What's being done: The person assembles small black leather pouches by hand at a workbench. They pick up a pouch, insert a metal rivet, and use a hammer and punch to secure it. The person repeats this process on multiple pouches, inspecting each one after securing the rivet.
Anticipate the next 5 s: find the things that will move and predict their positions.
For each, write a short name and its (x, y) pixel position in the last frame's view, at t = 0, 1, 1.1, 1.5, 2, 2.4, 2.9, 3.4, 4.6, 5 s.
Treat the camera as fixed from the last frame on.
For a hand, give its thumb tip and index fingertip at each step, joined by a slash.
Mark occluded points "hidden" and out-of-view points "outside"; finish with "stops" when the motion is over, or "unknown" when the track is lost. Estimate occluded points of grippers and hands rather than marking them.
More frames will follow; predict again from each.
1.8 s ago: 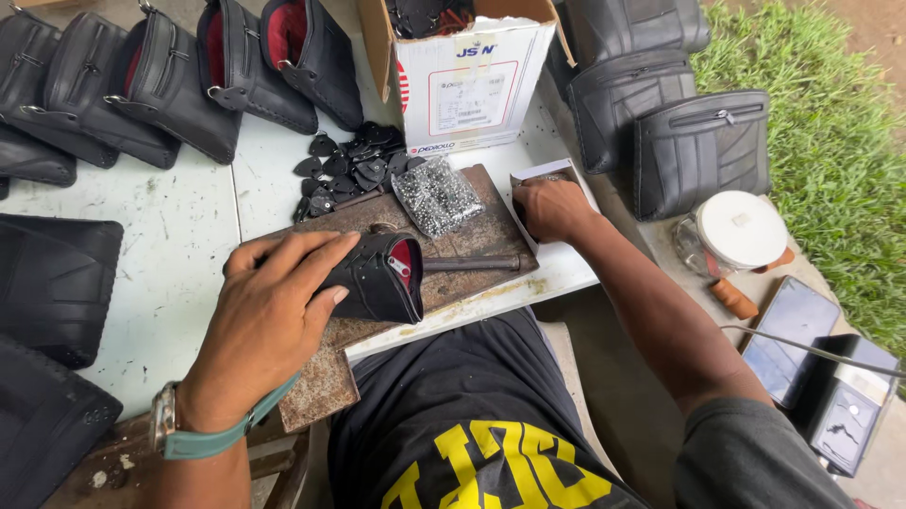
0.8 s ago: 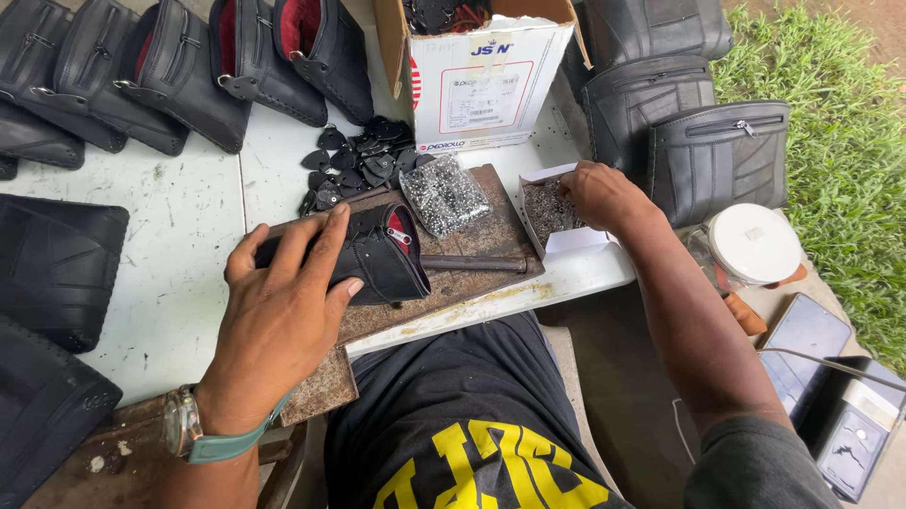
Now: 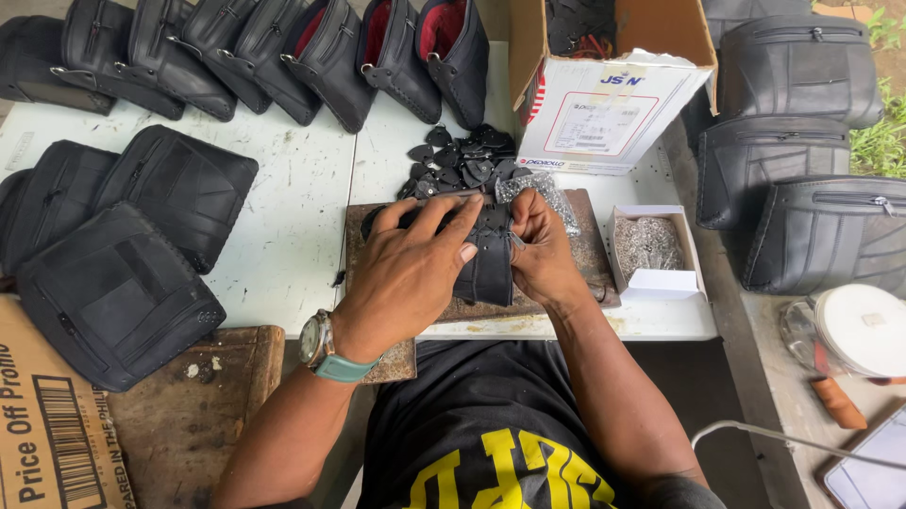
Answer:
black leather pouch with red lining: (460, 254) (460, 251) (464, 255) (452, 250) (439, 238) (441, 237) (448, 261) (449, 265) (399, 306) (415, 284)
left hand: (470, 250)/(476, 199) (468, 251)/(466, 195) (465, 254)/(463, 195) (431, 250)/(426, 209) (419, 220)/(415, 192) (439, 223)/(417, 185) (463, 259)/(436, 205) (465, 261)/(437, 211) (371, 327)/(382, 317) (388, 268)/(389, 278)
right hand: (496, 238)/(519, 220) (478, 260)/(501, 245) (504, 277)/(517, 252) (664, 241)/(657, 246) (644, 252)/(653, 251) (622, 225)/(619, 219) (477, 234)/(500, 220) (486, 240)/(509, 223) (466, 162)/(475, 151) (475, 147)/(471, 141)

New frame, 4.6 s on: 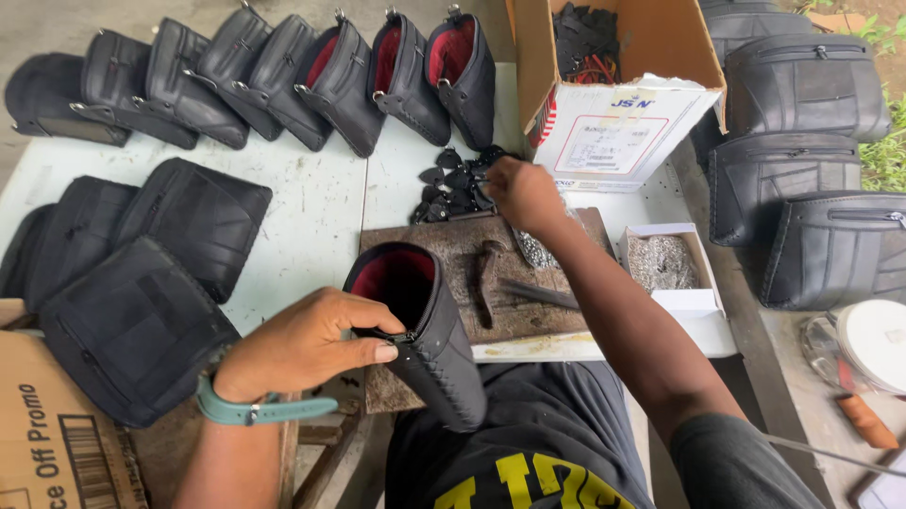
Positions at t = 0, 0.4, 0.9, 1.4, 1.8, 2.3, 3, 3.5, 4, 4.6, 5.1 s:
black leather pouch with red lining: (419, 332) (434, 310) (453, 221) (468, 231) (474, 227) (433, 201) (371, 171) (335, 278) (334, 279) (374, 299) (445, 294)
small black leather tab with metal ring: hidden hidden (580, 223) (494, 262) (525, 254) (529, 231) (527, 258) hidden hidden hidden hidden
left hand: (392, 355)/(403, 343) (408, 295)/(408, 304) (413, 244)/(416, 240) (440, 267)/(447, 247) (439, 257)/(445, 230) (393, 232)/(395, 220) (284, 192)/(304, 168) (297, 251)/(299, 242) (321, 252)/(321, 251) (390, 293)/(380, 288) (454, 335)/(437, 248)
right hand: (477, 183)/(486, 171) (486, 168)/(481, 161) (595, 223)/(589, 218) (507, 262)/(501, 252) (543, 252)/(540, 246) (539, 228)/(535, 182) (532, 253)/(525, 240) (434, 255)/(433, 243) (432, 225)/(431, 226) (457, 211)/(452, 207) (475, 257)/(469, 250)

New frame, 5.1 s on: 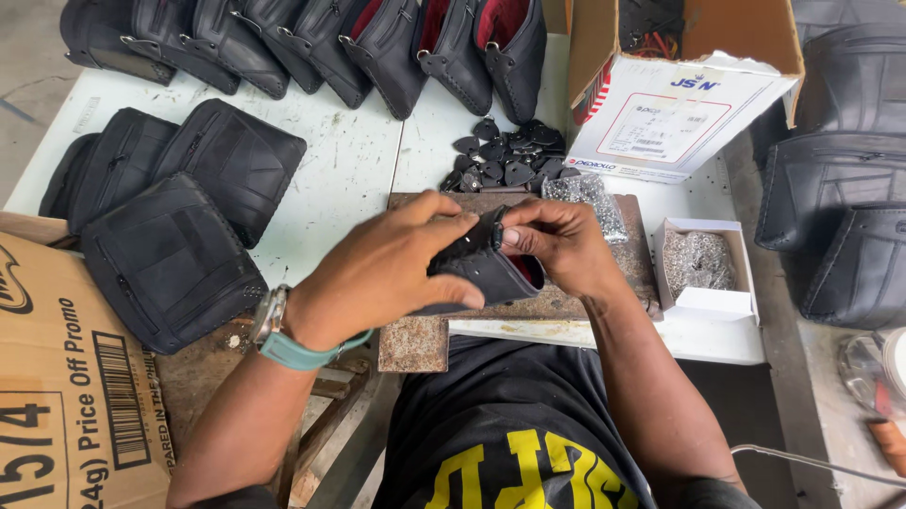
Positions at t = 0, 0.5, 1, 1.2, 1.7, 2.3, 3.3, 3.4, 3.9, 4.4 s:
black leather pouch with red lining: (474, 266) (486, 261) (462, 280) (487, 334) (511, 308) (458, 180) (463, 212) (463, 213) (463, 215) (453, 208)
small black leather tab with metal ring: hidden hidden hidden hidden hidden (570, 240) (464, 266) (464, 268) (466, 276) (436, 256)
left hand: (480, 307)/(473, 218) (502, 306)/(482, 214) (490, 289)/(477, 187) (480, 247)/(458, 240) (492, 264)/(489, 260) (423, 197)/(426, 192) (452, 248)/(467, 238) (451, 249)/(468, 243) (463, 261)/(469, 252) (434, 241)/(442, 221)
right hand: (508, 233)/(502, 226) (507, 258)/(539, 232) (500, 280)/(517, 238) (492, 280)/(513, 227) (525, 224)/(523, 211) (571, 246)/(576, 232) (484, 258)/(502, 254) (484, 260)/(504, 255) (508, 253)/(518, 244) (568, 202)/(577, 201)

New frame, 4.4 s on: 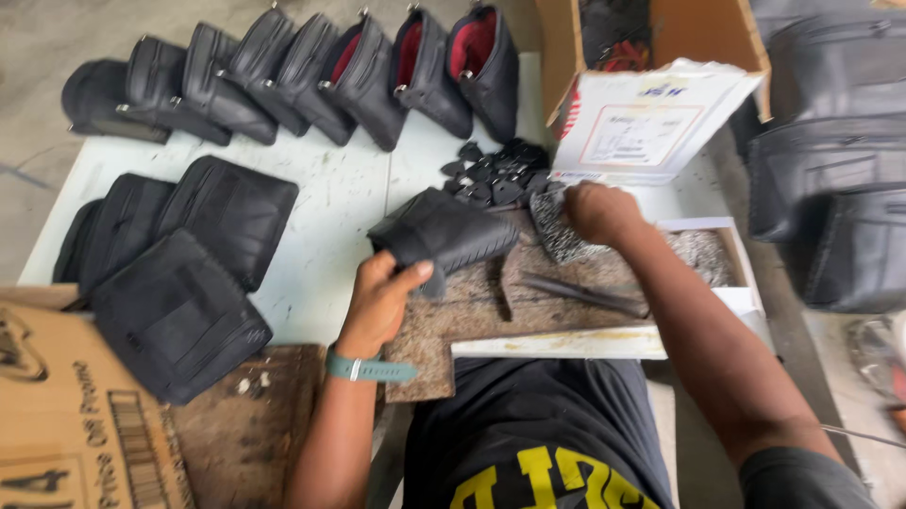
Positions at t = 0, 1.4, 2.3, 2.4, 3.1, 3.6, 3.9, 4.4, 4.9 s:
black leather pouch with red lining: (443, 233) (466, 226) (517, 237) (529, 249) (504, 248) (496, 254) (496, 255) (481, 233) (477, 236)
small black leather tab with metal ring: (432, 281) (508, 290) (507, 277) (483, 250) (461, 242) (456, 243) (456, 245) (435, 236) (426, 225)
left hand: (428, 267)/(435, 246) (504, 280)/(500, 267) (497, 268)/(510, 255) (464, 244)/(485, 233) (466, 262)/(463, 233) (464, 259)/(455, 235) (466, 262)/(455, 233) (452, 259)/(436, 224) (437, 247)/(424, 220)
right hand: (558, 213)/(567, 211) (512, 279)/(514, 271) (537, 266)/(570, 205) (571, 232)/(624, 159) (517, 231)/(547, 191) (511, 236)/(543, 198) (507, 241)/(540, 199) (599, 216)/(598, 207) (568, 219)/(566, 217)

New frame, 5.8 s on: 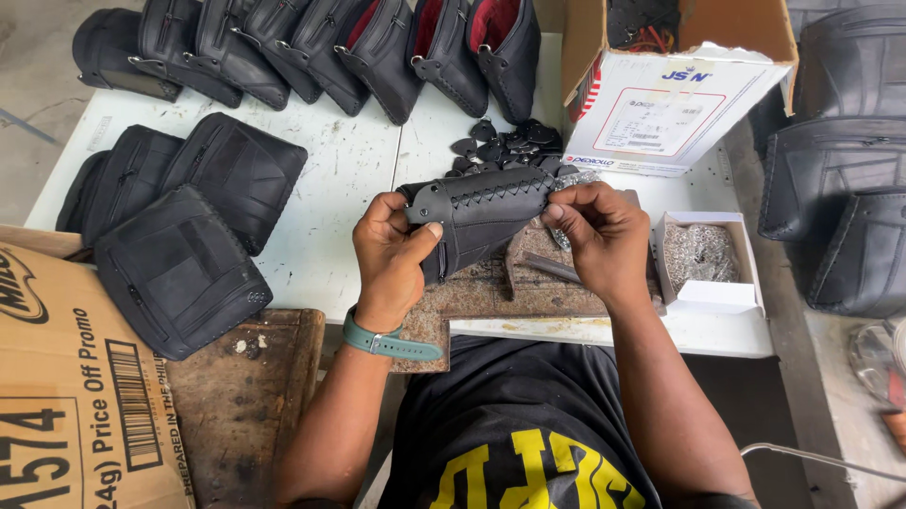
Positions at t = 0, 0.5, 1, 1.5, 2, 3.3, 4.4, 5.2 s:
black leather pouch with red lining: (477, 216) (501, 204) (508, 204) (514, 205) (525, 207) (512, 291) (417, 369) (406, 366)
small black leather tab with metal ring: (429, 206) (468, 204) (475, 202) (478, 198) (509, 212) (474, 228) (452, 323) (421, 332)
left hand: (435, 226)/(422, 200) (470, 226)/(456, 201) (486, 219)/(467, 196) (481, 220)/(466, 189) (508, 237)/(493, 209) (446, 251)/(466, 216) (450, 332)/(458, 329) (457, 248)/(439, 233)
right hand: (550, 208)/(552, 204) (500, 229)/(518, 200) (532, 212)/(528, 203) (530, 236)/(528, 223) (525, 237)/(559, 200) (632, 387)/(623, 265) (428, 435)/(405, 369) (407, 412)/(401, 368)

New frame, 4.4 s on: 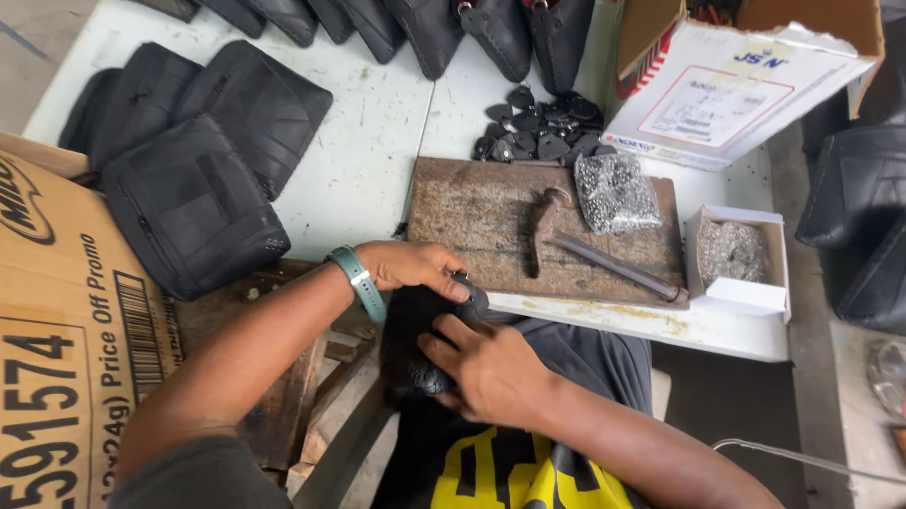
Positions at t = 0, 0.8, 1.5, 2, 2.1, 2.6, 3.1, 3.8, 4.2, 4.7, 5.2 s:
rusty claw hammer: (583, 250) (583, 250) (583, 250) (583, 250) (583, 250) (583, 250) (583, 250) (583, 250) (583, 250) (584, 251) (517, 244)
metal rod punch: hidden hidden hidden (431, 206) (420, 232) (410, 288) (413, 281) (386, 289) (409, 279) (428, 301) (436, 293)
small black leather tab with metal ring: (467, 294) (436, 300) (444, 306) (434, 299) (432, 299) (434, 309) (438, 303) (425, 301) (432, 306) hidden hidden
left hand: (466, 303)/(471, 300) (480, 218)/(463, 200) (541, 154)/(540, 147) (447, 221)/(441, 211) (435, 246)/(432, 236) (425, 300)/(422, 288) (427, 294)/(422, 284) (406, 300)/(401, 292) (424, 295)/(419, 286) (438, 315)/(438, 299) (447, 307)/(445, 288)
right hand: (437, 403)/(420, 335) (416, 377)/(413, 333) (424, 383)/(420, 336) (450, 379)/(419, 348) (449, 379)/(413, 345) (435, 378)/(402, 348) (474, 367)/(466, 319) (446, 352)/(422, 337) (506, 308)/(501, 283) (576, 252)/(585, 234) (572, 248)/(572, 241)

